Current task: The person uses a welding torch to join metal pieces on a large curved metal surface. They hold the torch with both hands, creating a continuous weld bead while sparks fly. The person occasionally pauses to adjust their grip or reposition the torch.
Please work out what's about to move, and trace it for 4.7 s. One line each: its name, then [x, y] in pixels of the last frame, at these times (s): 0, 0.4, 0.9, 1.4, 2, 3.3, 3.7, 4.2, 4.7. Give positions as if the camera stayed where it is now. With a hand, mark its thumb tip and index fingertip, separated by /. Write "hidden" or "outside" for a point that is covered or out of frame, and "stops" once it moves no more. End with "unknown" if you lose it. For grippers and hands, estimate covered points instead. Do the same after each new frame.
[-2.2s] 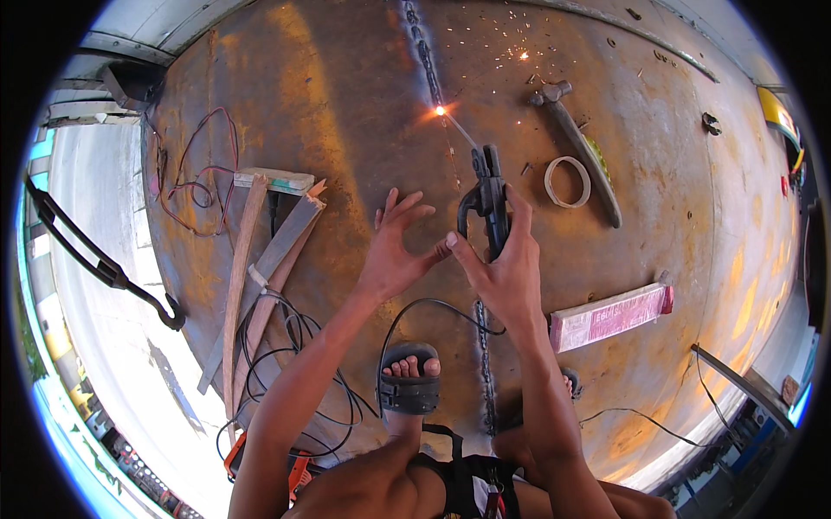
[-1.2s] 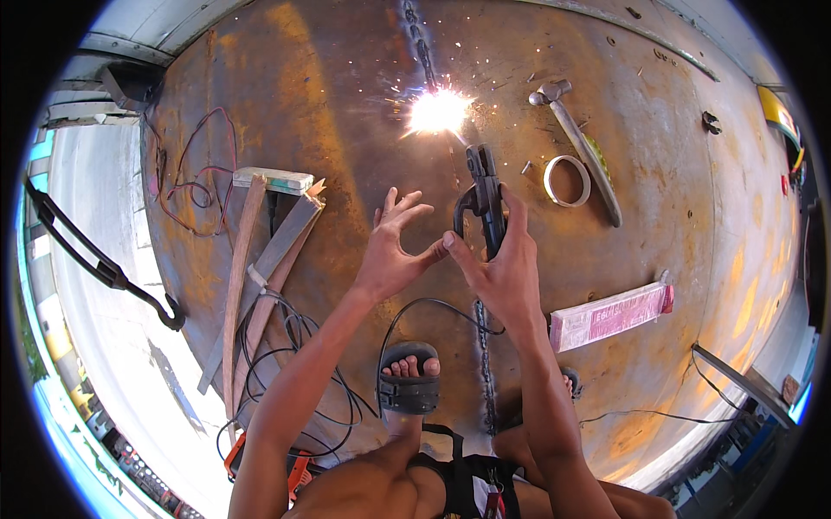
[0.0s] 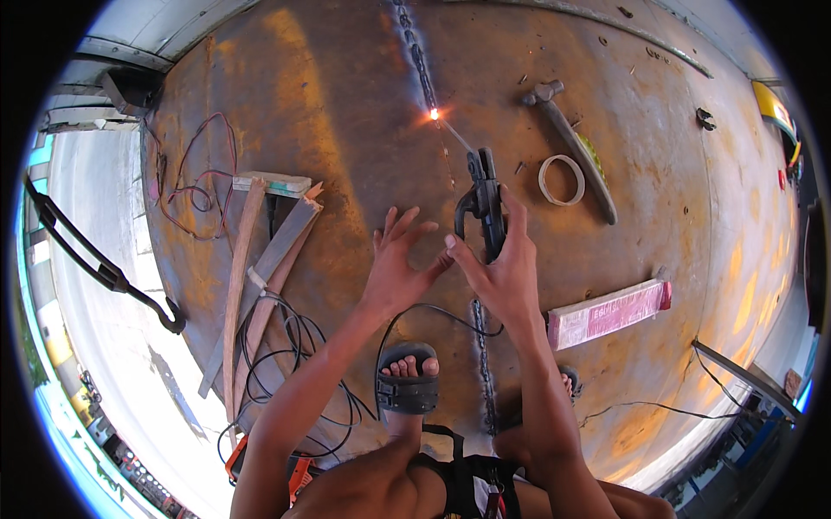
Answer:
right hand: [451, 239]/[503, 189] [446, 235]/[498, 187] [446, 235]/[496, 187] [456, 252]/[508, 205] [452, 246]/[500, 199] [450, 247]/[499, 197] [451, 247]/[499, 199] [450, 243]/[502, 195] [452, 251]/[500, 208]

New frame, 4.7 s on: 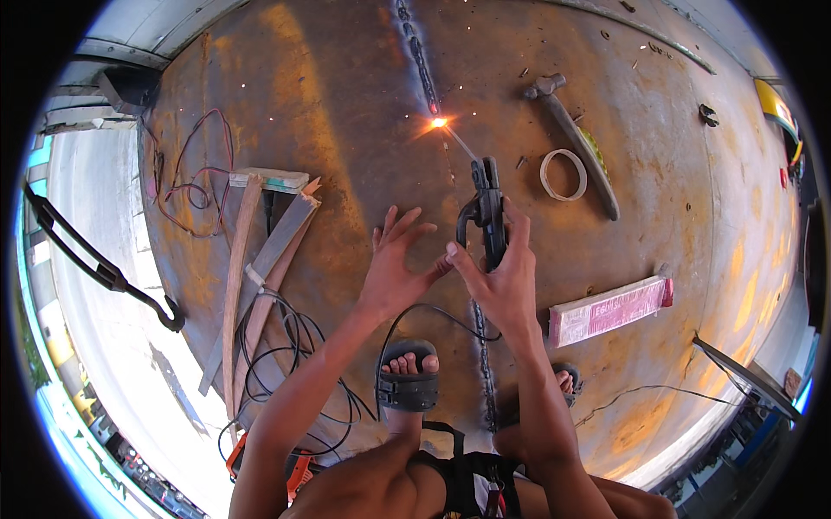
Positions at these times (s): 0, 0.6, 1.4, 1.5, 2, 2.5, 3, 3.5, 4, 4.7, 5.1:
left hand: [453, 266]/[429, 229] [448, 265]/[428, 229] [453, 262]/[428, 229] [452, 263]/[428, 229] [452, 262]/[429, 228] [452, 263]/[429, 229] [452, 261]/[428, 227] [427, 253]/[421, 249] [459, 291]/[424, 241] stops

